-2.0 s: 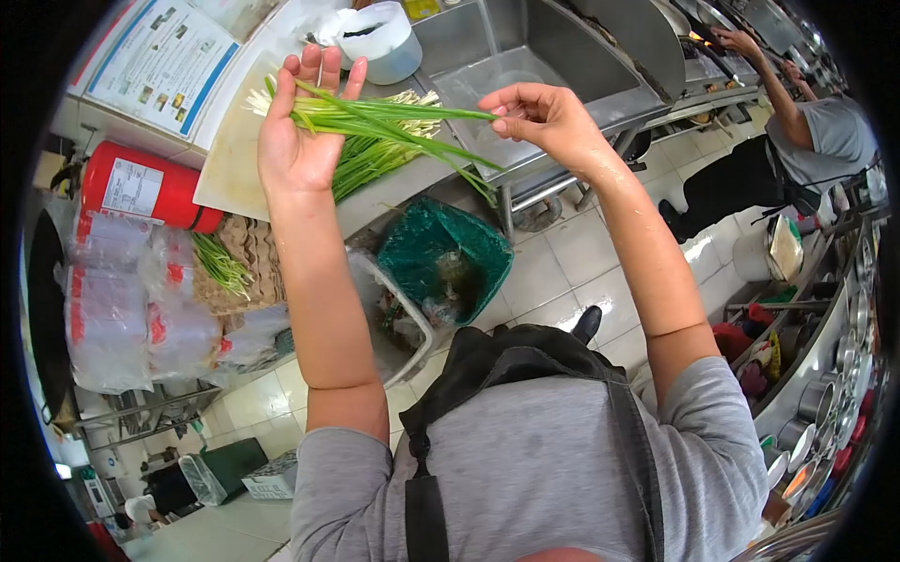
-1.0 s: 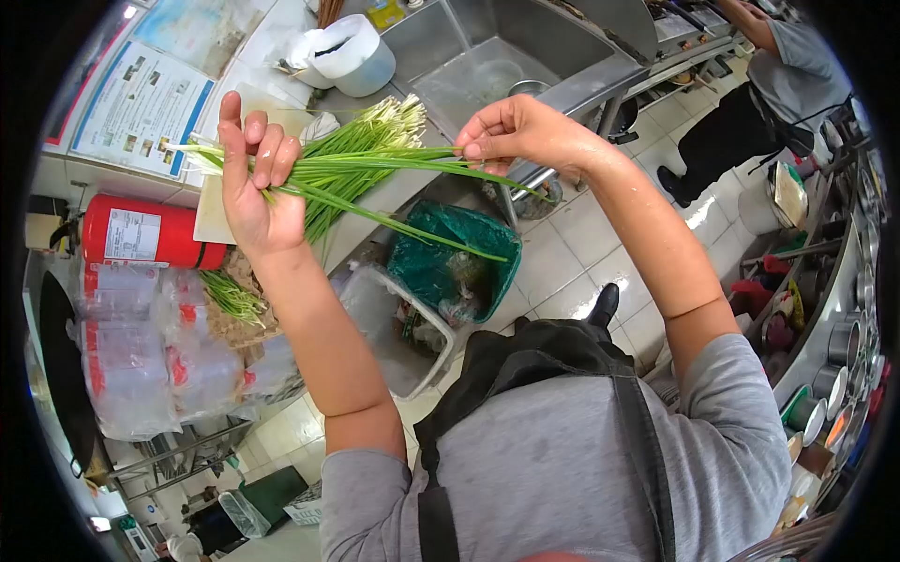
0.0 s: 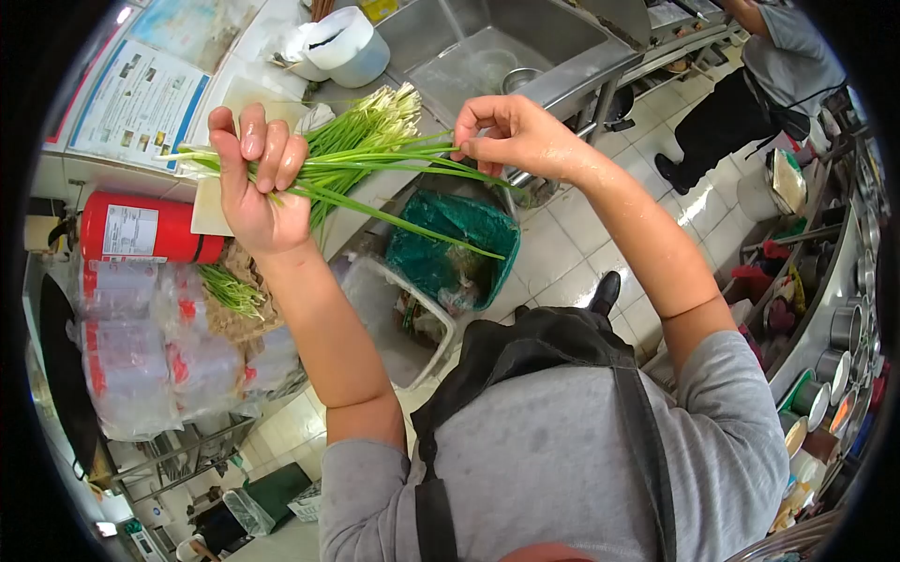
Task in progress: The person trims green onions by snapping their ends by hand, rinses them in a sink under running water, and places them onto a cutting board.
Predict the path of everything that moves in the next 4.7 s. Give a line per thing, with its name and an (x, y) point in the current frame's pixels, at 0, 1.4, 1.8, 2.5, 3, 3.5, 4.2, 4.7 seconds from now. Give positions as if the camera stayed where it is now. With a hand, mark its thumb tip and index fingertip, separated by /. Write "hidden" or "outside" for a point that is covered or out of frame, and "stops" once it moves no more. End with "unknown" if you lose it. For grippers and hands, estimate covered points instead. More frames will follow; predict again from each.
thick bunch of green onions: (321, 167) outside outside (652, 41) (678, 29) (560, 41) (197, 380) (162, 319)
left hand: (210, 142)/(221, 119) outside (631, 1)/(636, 6) (571, 54)/(571, 59) (595, 41)/(596, 50) (492, 77)/(496, 82) (171, 382)/(175, 361) (196, 301)/(196, 286)
right hand: (469, 150)/(469, 150) (662, 72)/(663, 70) (729, 63)/(732, 59) (697, 144)/(693, 142) (704, 115)/(698, 116) (630, 161)/(618, 153) (438, 275)/(426, 265) (581, 297)/(576, 288)

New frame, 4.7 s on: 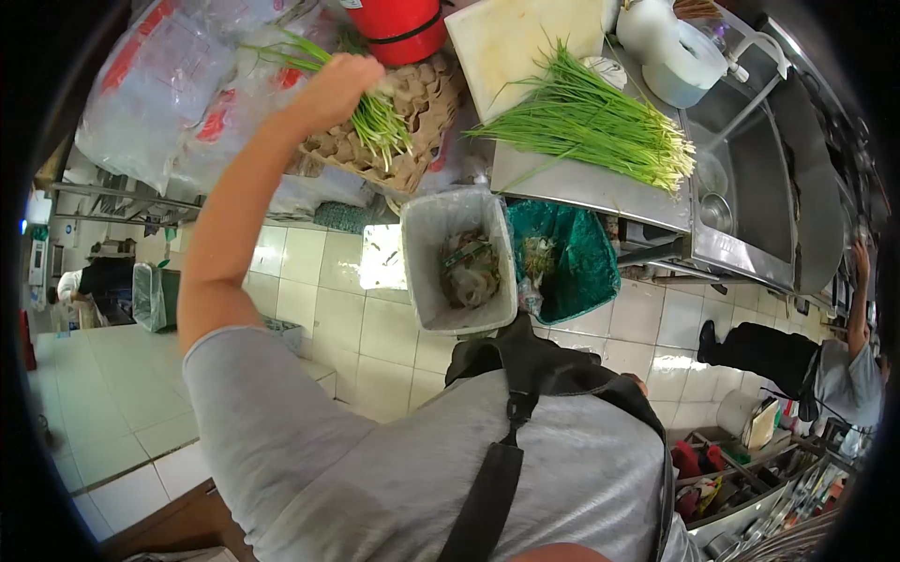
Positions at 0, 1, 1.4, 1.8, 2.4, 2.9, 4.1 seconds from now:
thick bunch of green onions: (326, 67) (413, 82) (428, 104) stops
left hand: (358, 87)/(379, 73) (484, 111)/(480, 101) (809, 202)/(812, 198) (810, 216)/(812, 214) (838, 212)/(839, 209) (863, 252)/(864, 248) (872, 263)/(871, 258)
right hand: (619, 384)/(621, 375) (659, 372)/(657, 364) (712, 362)/(712, 353) (702, 401)/(701, 395) (741, 360)/(741, 354) (805, 335)/(804, 324) (839, 304)/(831, 292)

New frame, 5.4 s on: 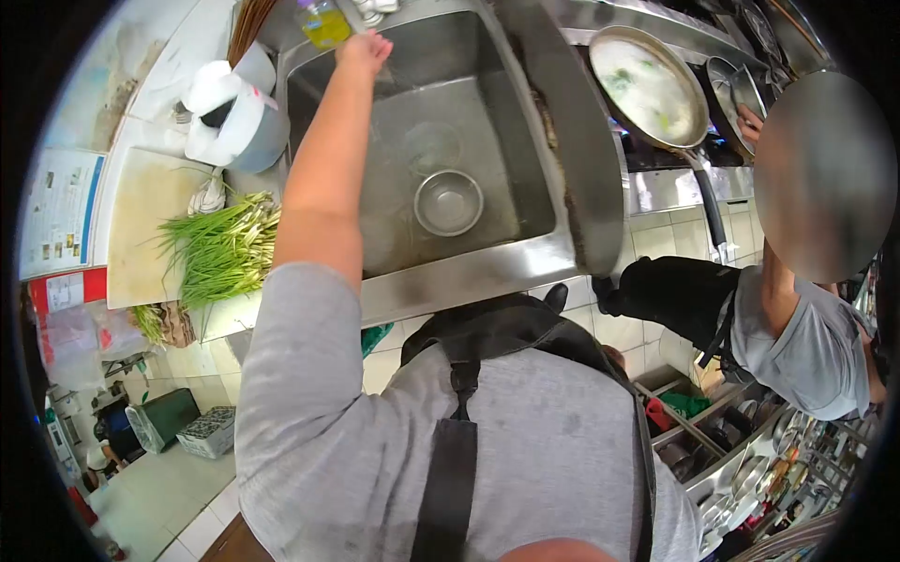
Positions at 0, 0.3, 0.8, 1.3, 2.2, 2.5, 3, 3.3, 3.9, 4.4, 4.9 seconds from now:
left hand: (369, 35)/(374, 31) (419, 105)/(421, 104) (427, 133)/(425, 131) (444, 93)/(449, 97) (413, 128)/(412, 134) (424, 151)/(425, 156) (432, 170)/(432, 165) (434, 168)/(430, 159) (428, 179)/(427, 176) (430, 181)/(432, 173) (425, 184)/(426, 179)
right hand: (599, 351)/(598, 345) (540, 378)/(544, 370) (530, 434)/(533, 427) (546, 349)/(546, 338) (460, 246)/(451, 230) (466, 250)/(455, 235) (470, 253)/(460, 239) (469, 253)/(461, 237) (471, 250)/(462, 239) stops

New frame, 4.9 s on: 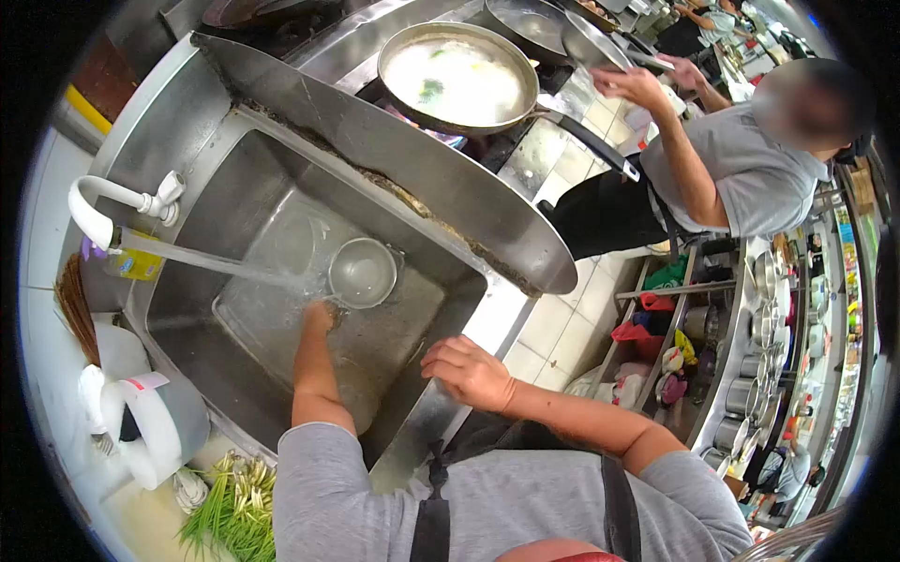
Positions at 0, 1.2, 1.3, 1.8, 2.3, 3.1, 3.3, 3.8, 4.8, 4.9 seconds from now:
small bunch of green onions: hidden hidden hidden hidden hidden (218, 522) (218, 522) (218, 522) (209, 506) (206, 524)
left hand: (330, 314)/(327, 308) outside outside (338, 532)/(333, 529) (352, 549)/(341, 548) (280, 538)/(250, 520) (291, 550)/(266, 540) outside/(246, 557) (222, 482)/(215, 479) (213, 497)/(204, 490)
right hand: (445, 373)/(434, 372) (441, 394)/(431, 399) (441, 393)/(430, 396) (386, 371)/(373, 368) (229, 225)/(224, 220) (383, 357)/(364, 352) (423, 386)/(401, 384) (418, 427)/(401, 428) (427, 408)/(409, 410) (428, 410)/(410, 412)

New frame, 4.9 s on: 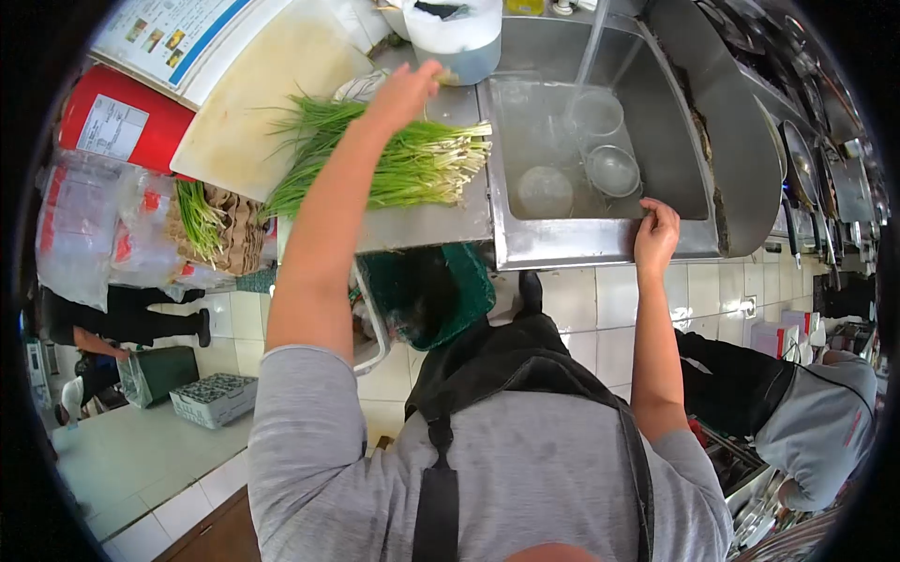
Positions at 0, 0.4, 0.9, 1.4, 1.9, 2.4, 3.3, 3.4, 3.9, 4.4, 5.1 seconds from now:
small bunch of green onions: (359, 107) (329, 56) (615, 92) (586, 81) (589, 68) (602, 97) (351, 254) (361, 258) (501, 244) (508, 231) (598, 62)
left hand: (433, 90)/(432, 82) outside (648, 9)/(656, 18) (605, 24)/(596, 20) (615, 4)/(618, 9) (585, 28)/(584, 32) (274, 215)/(293, 195) (262, 212)/(282, 195) (181, 216)/(203, 204) (461, 112)/(465, 105) outside
right hand: (653, 218)/(646, 206) (651, 217)/(645, 206) (682, 24)/(651, 9) (599, 29)/(588, 27) (601, 24)/(588, 22) (591, 42)/(580, 44) (280, 220)/(283, 206) (303, 233)/(305, 221) (502, 181)/(499, 172) (479, 156)/(478, 148) (609, 21)/(600, 18)

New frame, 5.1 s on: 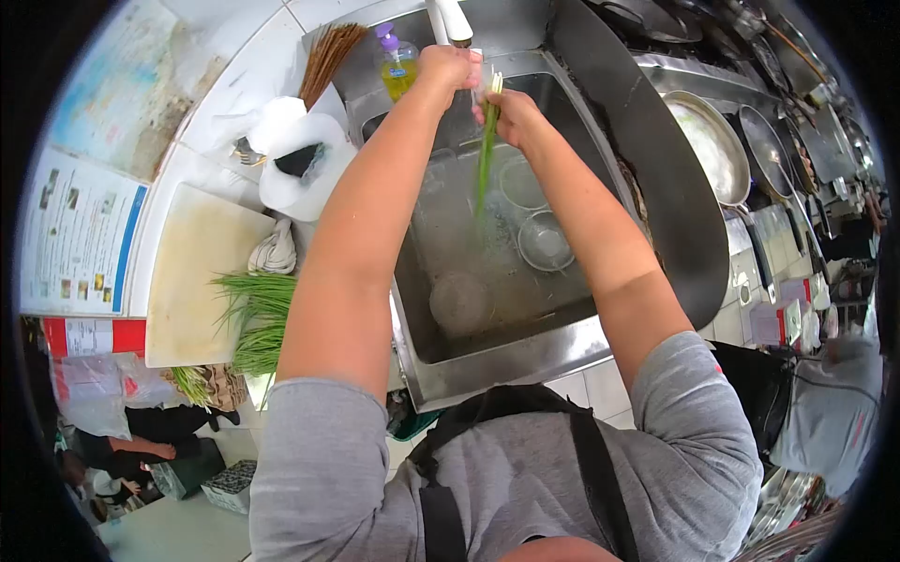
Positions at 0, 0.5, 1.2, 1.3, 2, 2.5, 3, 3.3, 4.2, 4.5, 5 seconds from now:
small bunch of green onions: (487, 148) (483, 145) (487, 143) (483, 140) (502, 149) (518, 164) (530, 181) (543, 175) (512, 163) (478, 138) (504, 157)
left hand: (474, 62)/(479, 56) (483, 77)/(479, 79) (478, 74)/(478, 76) (487, 83)/(484, 84) (495, 91)/(487, 94) (504, 97)/(507, 94) (486, 120)/(479, 115) (472, 83)/(466, 83) (438, 119)/(432, 115) (267, 234)/(261, 216) (492, 116)/(495, 124)
right hand: (485, 92)/(474, 90) (485, 100)/(470, 99) (493, 95)/(481, 98) (487, 93)/(476, 94) (494, 105)/(486, 106) (497, 122)/(489, 123) (501, 134)/(496, 129) (528, 138)/(515, 141) (480, 138)/(476, 136) (472, 87)/(467, 88) (497, 116)/(500, 116)

